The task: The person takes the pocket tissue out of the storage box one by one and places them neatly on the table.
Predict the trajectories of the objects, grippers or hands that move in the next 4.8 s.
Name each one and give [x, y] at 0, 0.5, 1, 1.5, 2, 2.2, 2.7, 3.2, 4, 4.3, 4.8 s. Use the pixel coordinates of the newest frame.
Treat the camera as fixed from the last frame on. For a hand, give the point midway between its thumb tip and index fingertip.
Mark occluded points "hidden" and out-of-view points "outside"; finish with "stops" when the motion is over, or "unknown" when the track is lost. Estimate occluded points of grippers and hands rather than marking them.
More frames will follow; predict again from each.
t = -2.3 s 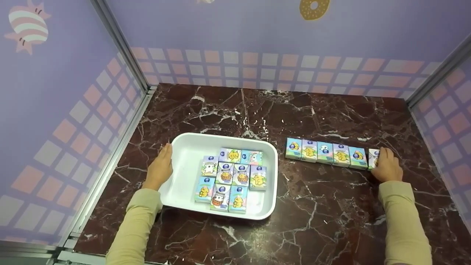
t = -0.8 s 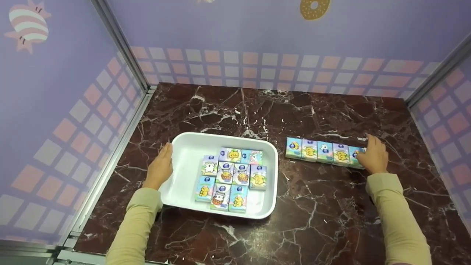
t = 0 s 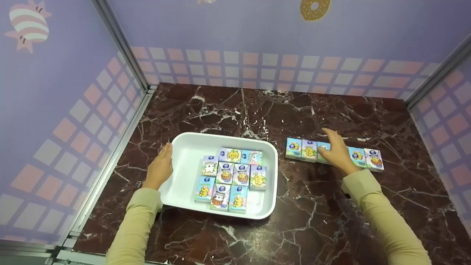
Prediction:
purple tissue pack with yellow chick: [258, 177] [258, 177] [258, 177] [258, 177] [258, 177] [258, 177] [258, 177] [257, 177] [256, 172] [259, 165] [274, 155]
right hand: [318, 136] [296, 142] [273, 154] [260, 168] [258, 175] [258, 177] [259, 178] [260, 176] [257, 167] [260, 162] [274, 151]

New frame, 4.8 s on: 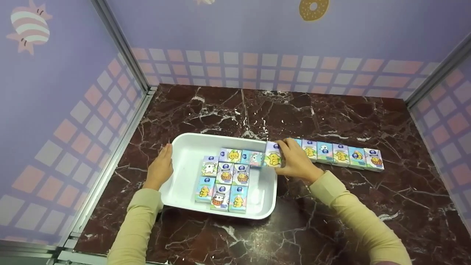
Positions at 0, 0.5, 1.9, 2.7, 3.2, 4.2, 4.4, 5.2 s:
purple tissue pack with yellow chick: [274, 155] [288, 153] [292, 167] stops
right hand: [274, 152] [289, 151] [294, 162] [292, 162] [282, 153] [246, 184] [242, 190] [238, 198]

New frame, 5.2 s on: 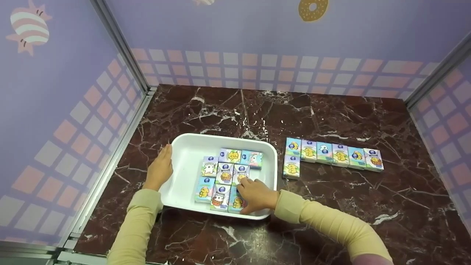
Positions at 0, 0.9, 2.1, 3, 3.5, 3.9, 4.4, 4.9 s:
blue tissue pack with yellow chick: [237, 199] [237, 199] [241, 195] [263, 168] [281, 161] [293, 160] [302, 164] [308, 166]
right hand: [238, 199] [238, 197] [241, 189] [265, 168] [278, 159] [292, 157] [301, 161] [306, 163]

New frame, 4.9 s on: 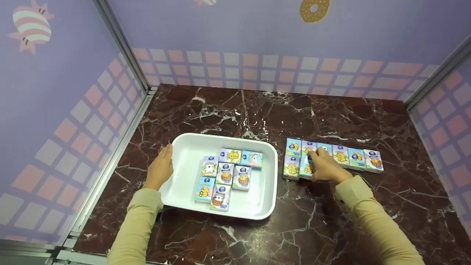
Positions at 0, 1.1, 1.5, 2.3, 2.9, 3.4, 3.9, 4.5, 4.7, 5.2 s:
right hand: [306, 163] [307, 168] [299, 161] [264, 162] [247, 175] [241, 177] stops

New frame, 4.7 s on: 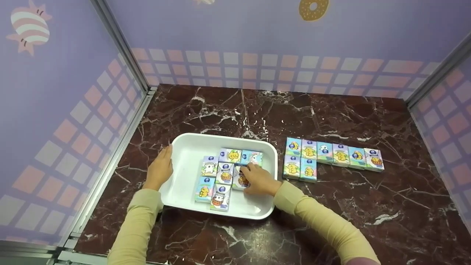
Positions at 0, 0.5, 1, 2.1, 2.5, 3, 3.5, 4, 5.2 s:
lilac tissue pack with basket cartoon: [241, 177] [242, 178] [250, 171] [277, 155] [290, 155] [304, 157] [315, 159] [323, 165] [325, 172]
right hand: [240, 177] [240, 176] [247, 168] [276, 152] [288, 154] [304, 155] [314, 156] [322, 160] [324, 167]

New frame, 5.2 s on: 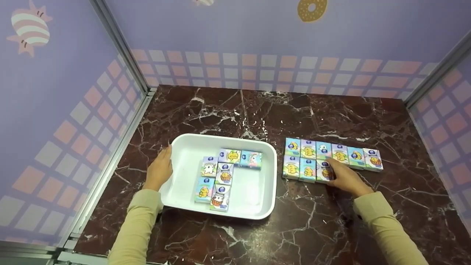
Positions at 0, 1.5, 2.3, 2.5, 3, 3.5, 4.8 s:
right hand: [323, 167] [277, 157] [256, 153] [254, 152] [248, 156] [246, 156] [251, 157]

